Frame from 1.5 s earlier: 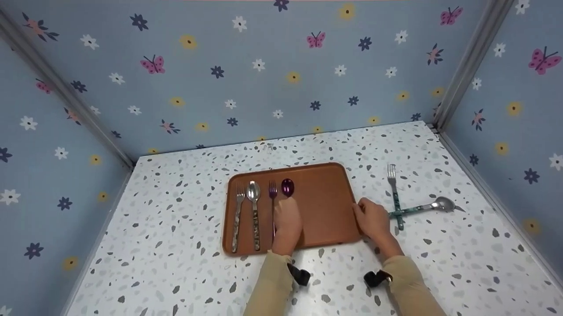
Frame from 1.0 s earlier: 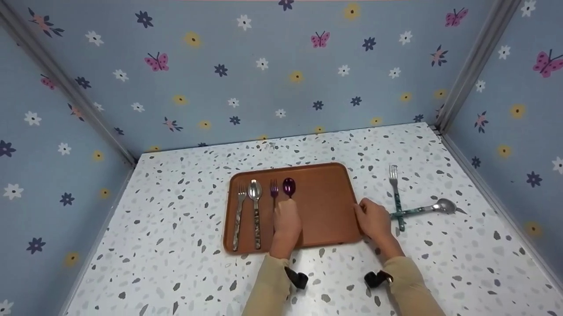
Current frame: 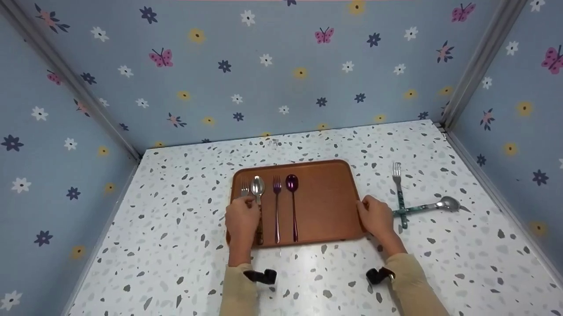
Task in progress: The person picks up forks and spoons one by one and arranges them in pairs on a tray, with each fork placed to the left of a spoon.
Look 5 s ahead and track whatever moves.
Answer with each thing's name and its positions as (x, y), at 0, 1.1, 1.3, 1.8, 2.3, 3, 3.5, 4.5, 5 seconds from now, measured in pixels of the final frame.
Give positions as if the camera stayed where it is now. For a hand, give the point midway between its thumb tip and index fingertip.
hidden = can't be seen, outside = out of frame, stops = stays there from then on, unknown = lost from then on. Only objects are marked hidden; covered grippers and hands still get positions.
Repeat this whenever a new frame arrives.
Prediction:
fork with green patterned handle: (400, 195) (400, 195) (400, 195) (400, 194) (397, 193) (384, 174) (362, 181) (324, 199) (321, 203)
left hand: (248, 196) (224, 208) stops
right hand: (353, 201) (353, 202) (355, 200) (390, 189) (391, 190) (376, 168) (354, 179) (317, 194) (315, 199)

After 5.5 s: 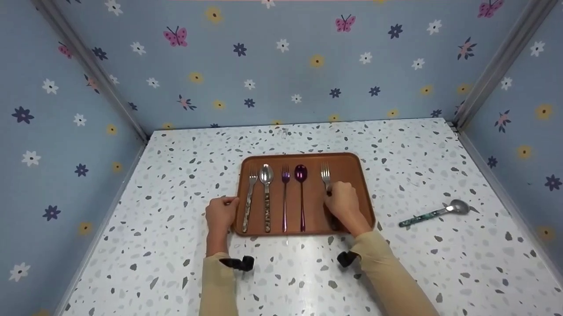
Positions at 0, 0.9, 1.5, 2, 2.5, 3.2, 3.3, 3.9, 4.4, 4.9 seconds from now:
spoon with green patterned handle: (435, 214) (435, 214) (435, 214) (435, 214) (435, 210) (432, 208) (425, 205) (417, 194) (417, 194) (396, 191)
right hand: (322, 192) (322, 190) (333, 183) (379, 183) (409, 196) (413, 210) (415, 209) (410, 196) (409, 198) (387, 192)

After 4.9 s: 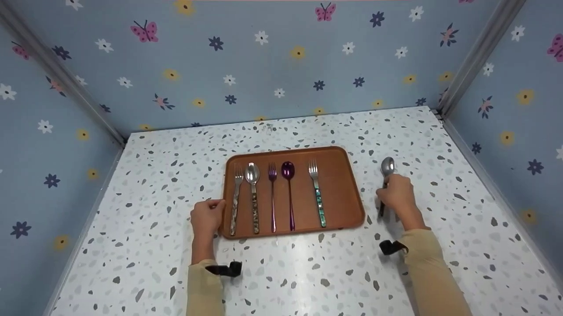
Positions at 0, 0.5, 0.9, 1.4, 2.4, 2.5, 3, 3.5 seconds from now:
spoon with green patterned handle: (384, 187) (368, 178) (347, 182) (340, 186) stops
right hand: (376, 184) (358, 172) (337, 177) (331, 181) (328, 187) stops

